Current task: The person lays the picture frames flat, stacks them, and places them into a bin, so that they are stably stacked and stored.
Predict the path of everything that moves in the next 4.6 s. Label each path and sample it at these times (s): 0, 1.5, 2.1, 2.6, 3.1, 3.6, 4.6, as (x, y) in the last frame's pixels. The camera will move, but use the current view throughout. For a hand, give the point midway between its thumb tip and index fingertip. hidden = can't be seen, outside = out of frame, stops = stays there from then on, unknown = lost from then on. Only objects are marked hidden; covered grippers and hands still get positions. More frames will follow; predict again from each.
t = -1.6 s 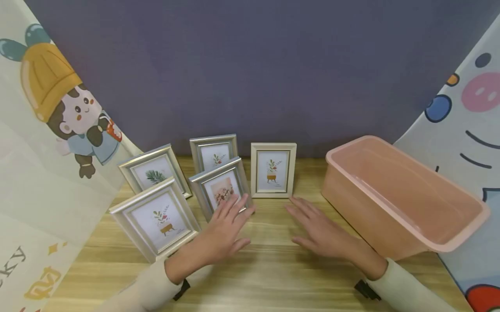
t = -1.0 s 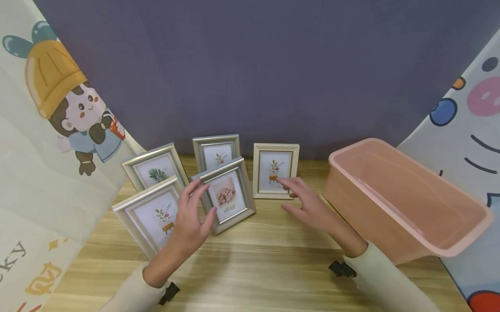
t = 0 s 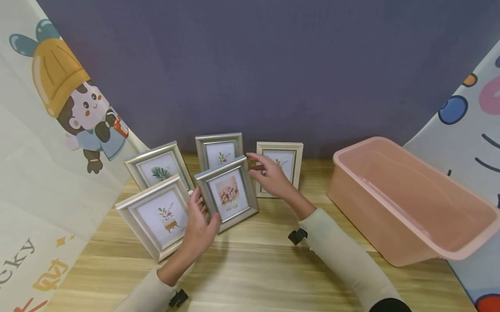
silver-gray picture frame with pink bouquet print: (228, 194) (228, 192) (231, 192) (238, 193) (244, 195) (246, 199) (249, 205)
left hand: (209, 201) (206, 200) (207, 199) (215, 195) (223, 193) (230, 190) (252, 192)
right hand: (250, 162) (247, 158) (254, 161) (269, 168) (283, 176) (291, 201) (291, 212)

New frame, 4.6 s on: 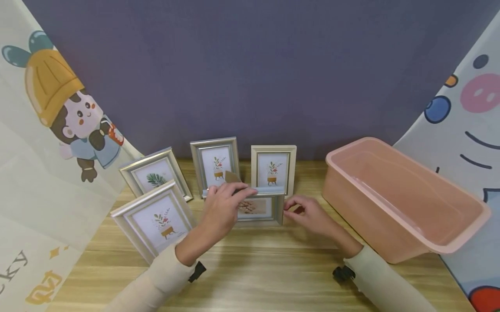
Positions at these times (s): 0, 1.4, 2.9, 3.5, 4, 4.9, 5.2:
silver-gray picture frame with pink bouquet print: (245, 207) (249, 209) (266, 209) (266, 210) (265, 218) (266, 217) (269, 214)
left hand: (247, 195) (254, 197) (232, 197) (234, 188) (234, 193) stops
right hand: (286, 213) (283, 201) (303, 202) (304, 205) stops

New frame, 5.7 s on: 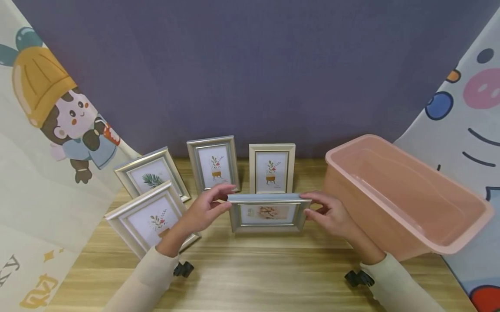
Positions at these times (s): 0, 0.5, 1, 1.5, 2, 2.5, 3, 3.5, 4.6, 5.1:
silver-gray picture frame with pink bouquet print: (268, 213) (267, 215) (267, 223) (268, 230) (268, 233) stops
left hand: (236, 197) (235, 202) (237, 200) (238, 206) (238, 209) (240, 209) (240, 212) (242, 213) (239, 211) (231, 199)
right hand: (305, 206) (305, 205) (302, 203) (300, 205) (299, 209) (299, 210) (299, 211) (299, 212) (299, 212) (297, 198)

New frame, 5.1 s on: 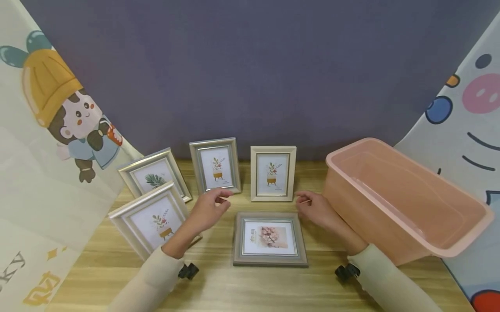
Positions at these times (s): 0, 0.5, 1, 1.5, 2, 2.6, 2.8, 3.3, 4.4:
left hand: (232, 200) (211, 190) (160, 193) (101, 208) (108, 220) (115, 228) (118, 231) (121, 233) (115, 226)
right hand: (298, 200) (284, 194) (268, 190) (237, 188) (211, 188) (180, 186) (175, 188) (172, 190) (173, 186)

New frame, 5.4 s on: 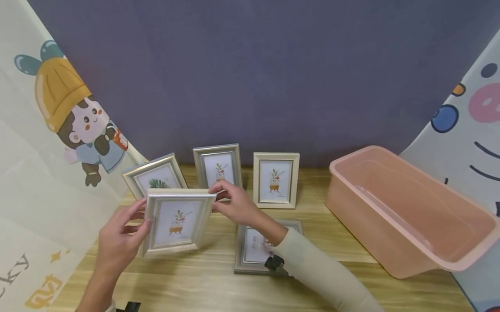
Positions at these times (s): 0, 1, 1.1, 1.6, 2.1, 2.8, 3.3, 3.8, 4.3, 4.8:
cream picture frame with flower vase print: (177, 222) (210, 209) (212, 209) (221, 213) (230, 215) (234, 214) (242, 214) (250, 213) stops
left hand: (147, 212) (210, 192) (216, 192) (237, 199) (248, 201) (253, 202) (241, 202) (222, 201) (218, 200) (220, 191)
right hand: (211, 201) (253, 218) (255, 220) (262, 215) (265, 208) (269, 207) (279, 208) (289, 208) (292, 209) (293, 211)

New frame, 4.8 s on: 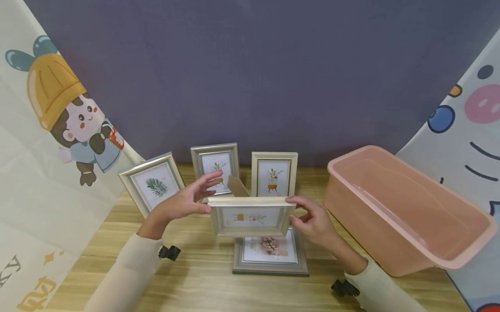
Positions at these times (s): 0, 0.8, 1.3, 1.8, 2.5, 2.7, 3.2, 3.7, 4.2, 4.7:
cream picture frame with flower vase print: (251, 217) (250, 219) (252, 219) (254, 218) (258, 216) (260, 217) (263, 221) (264, 229) (269, 237) (269, 238)
left hand: (219, 191) (220, 192) (222, 192) (223, 191) (226, 196) (227, 198) (232, 202) (236, 203) (242, 211) (244, 215)
right hand: (292, 211) (291, 212) (294, 211) (295, 213) (298, 213) (299, 212) (303, 210) (302, 209) (303, 215) (303, 220)

